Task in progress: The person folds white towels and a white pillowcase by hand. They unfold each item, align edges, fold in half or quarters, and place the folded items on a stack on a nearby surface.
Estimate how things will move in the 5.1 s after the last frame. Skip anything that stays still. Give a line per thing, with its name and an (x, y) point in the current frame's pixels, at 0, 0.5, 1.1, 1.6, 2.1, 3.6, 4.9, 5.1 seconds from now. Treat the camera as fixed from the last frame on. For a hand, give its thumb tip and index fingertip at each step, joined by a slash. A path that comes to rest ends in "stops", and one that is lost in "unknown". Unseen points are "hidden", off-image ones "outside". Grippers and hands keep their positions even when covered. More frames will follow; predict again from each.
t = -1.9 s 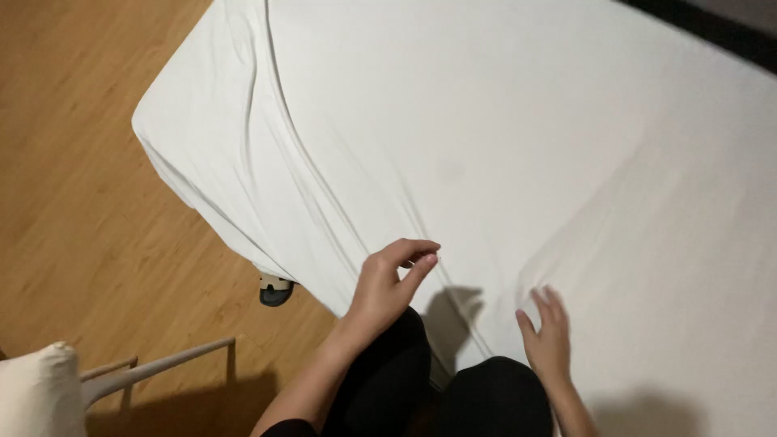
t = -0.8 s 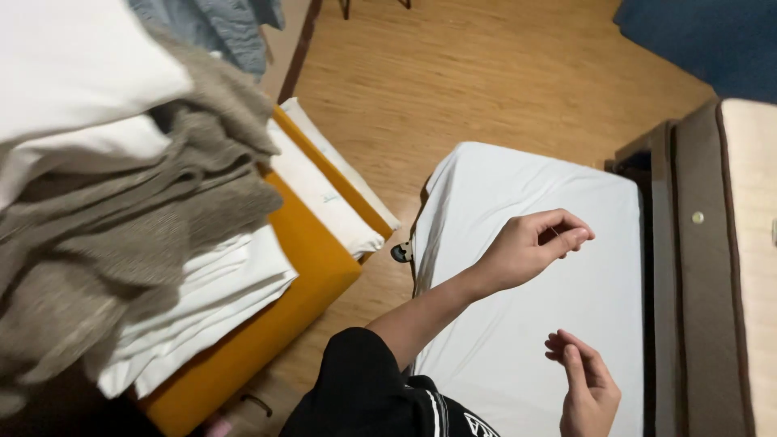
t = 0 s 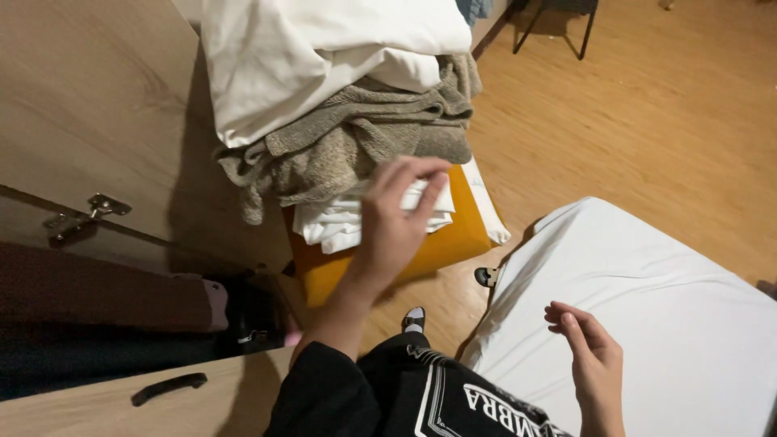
white pillowcase: (342, 240) (342, 240) (342, 240) (342, 240) (403, 97) (569, 70) outside outside
left hand: (446, 179)/(445, 168) (322, 90)/(317, 79) (408, 138)/(410, 100) (384, 102)/(397, 87) (388, 94)/(402, 80) (407, 104)/(420, 76) outside outside
right hand: (567, 315)/(555, 307) (516, 213)/(505, 209) (423, 133)/(423, 136) (434, 117)/(434, 115) (435, 118)/(440, 131) (701, 66)/(700, 57) outside outside

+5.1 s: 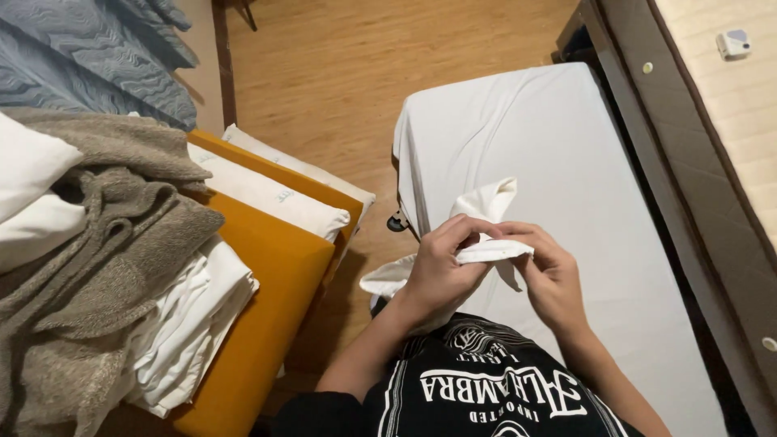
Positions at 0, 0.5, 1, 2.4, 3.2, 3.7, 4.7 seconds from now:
white pillowcase: (483, 237) (493, 269) (517, 270) (526, 297) (489, 287) (466, 273) (519, 279)
left hand: (496, 250)/(500, 235) (477, 226)/(488, 228) (448, 217)/(472, 206) (541, 282)/(547, 223) (502, 271)/(507, 272) (426, 240)/(432, 244) (463, 255)/(476, 252)
right hand: (509, 247)/(496, 241) (537, 228)/(533, 227) (619, 243)/(590, 222) (541, 260)/(537, 254) (506, 271)/(492, 264) (521, 258)/(511, 249) (563, 283)/(552, 261)

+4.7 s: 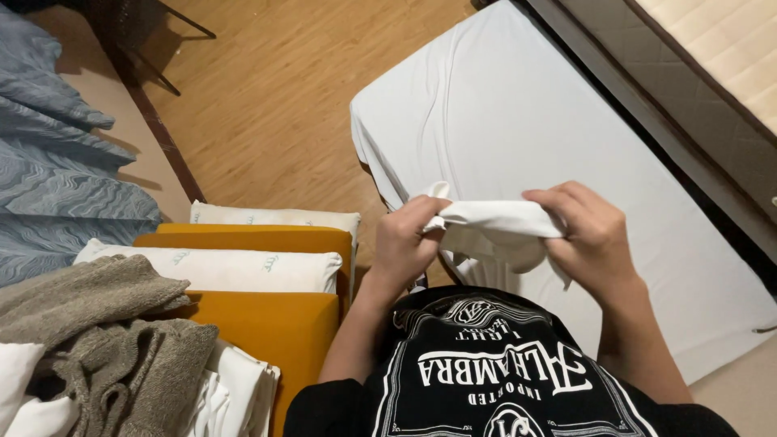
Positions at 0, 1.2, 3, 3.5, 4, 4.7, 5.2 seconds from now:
white pillowcase: (498, 228) (514, 219) (668, 270) (765, 351) (702, 321) (438, 127) (352, 149)
left hand: (442, 220)/(453, 214) (303, 173)/(335, 186) (580, 41)/(556, 74) outside (691, 79)/(653, 99) (290, 91)/(296, 105) (234, 80)/(236, 95)
right hand: (544, 219)/(526, 201) (729, 150)/(715, 172) outside unknown

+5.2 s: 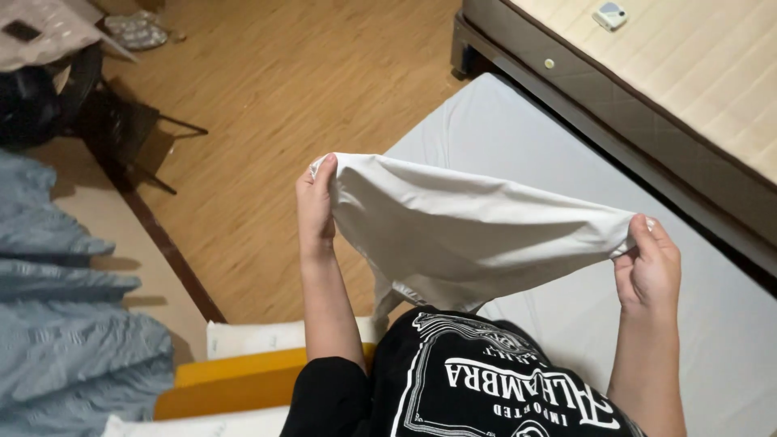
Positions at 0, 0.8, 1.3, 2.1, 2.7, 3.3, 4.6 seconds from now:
white pillowcase: (461, 231) (452, 138) (434, 68) (487, 103) (523, 169) (457, 71) (466, 105)
left hand: (332, 156)/(334, 173) (298, 81)/(306, 98) outside outside outside (505, 66)/(544, 103) (520, 34)/(532, 15)
right hand: (636, 217)/(628, 221) (640, 124)/(627, 131) (658, 80)/(639, 103) (607, 354)/(595, 356) (638, 407)/(635, 390) (514, 98)/(527, 119) (505, 191)/(501, 193)

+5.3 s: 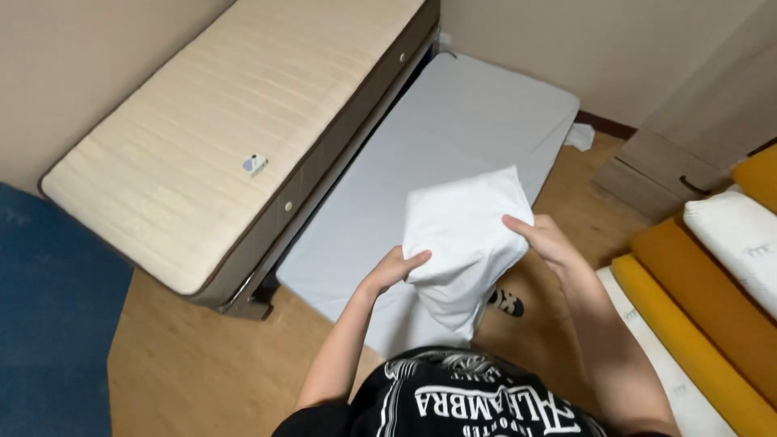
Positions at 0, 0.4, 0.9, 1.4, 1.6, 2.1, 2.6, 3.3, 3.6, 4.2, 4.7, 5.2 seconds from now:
white pillowcase: (464, 240) (443, 212) (437, 265) (432, 259) (442, 257) (442, 272) (460, 249) (463, 253) (460, 264) (466, 238) (470, 236) (471, 288)
left hand: (434, 251)/(427, 261) (424, 239)/(431, 245) (398, 224)/(428, 227) (377, 224)/(421, 223) (368, 229)/(413, 223) (334, 244)/(403, 224) (384, 232)/(378, 228) (402, 249)/(395, 249) (396, 245)/(404, 254) (385, 233)/(393, 226) (415, 239)/(355, 166) (411, 271)/(416, 256)
right hand: (501, 214)/(503, 227) (483, 239)/(475, 232) (486, 230)/(467, 253) (500, 228)/(488, 223) (534, 214)/(526, 219) (514, 231)/(507, 231) (528, 219)/(517, 223) (523, 236)/(518, 221) (524, 225)/(519, 224) (551, 215)/(537, 202) (518, 224)/(570, 166) (537, 248)/(526, 241)

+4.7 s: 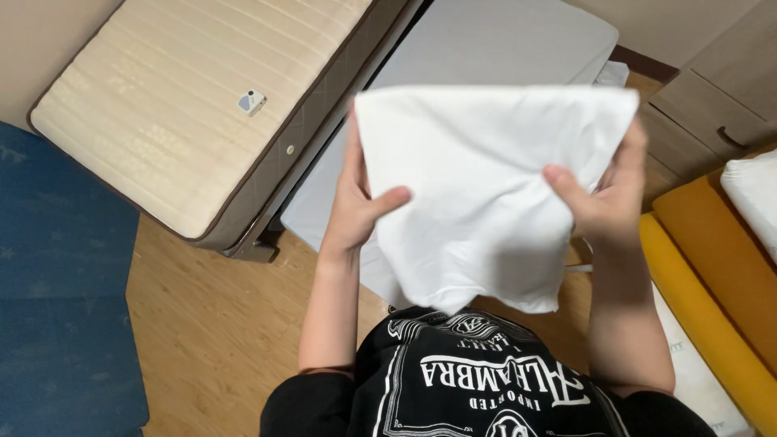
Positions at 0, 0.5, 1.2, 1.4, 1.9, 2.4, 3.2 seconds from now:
white pillowcase: (483, 188) (477, 239) (485, 208) (483, 207) (481, 230) (464, 232) (515, 222)
left hand: (421, 191)/(353, 99) (414, 219)/(420, 203) (422, 214)/(420, 204) (413, 202)/(408, 193) (390, 205)/(395, 207) (410, 241)/(391, 191) (404, 199)/(413, 153)
right hand: (540, 176)/(615, 108) (554, 200)/(542, 192) (532, 179)/(539, 186) (529, 194)/(542, 185) (553, 204)/(556, 195) (520, 235)/(530, 202) (577, 254)/(607, 227)

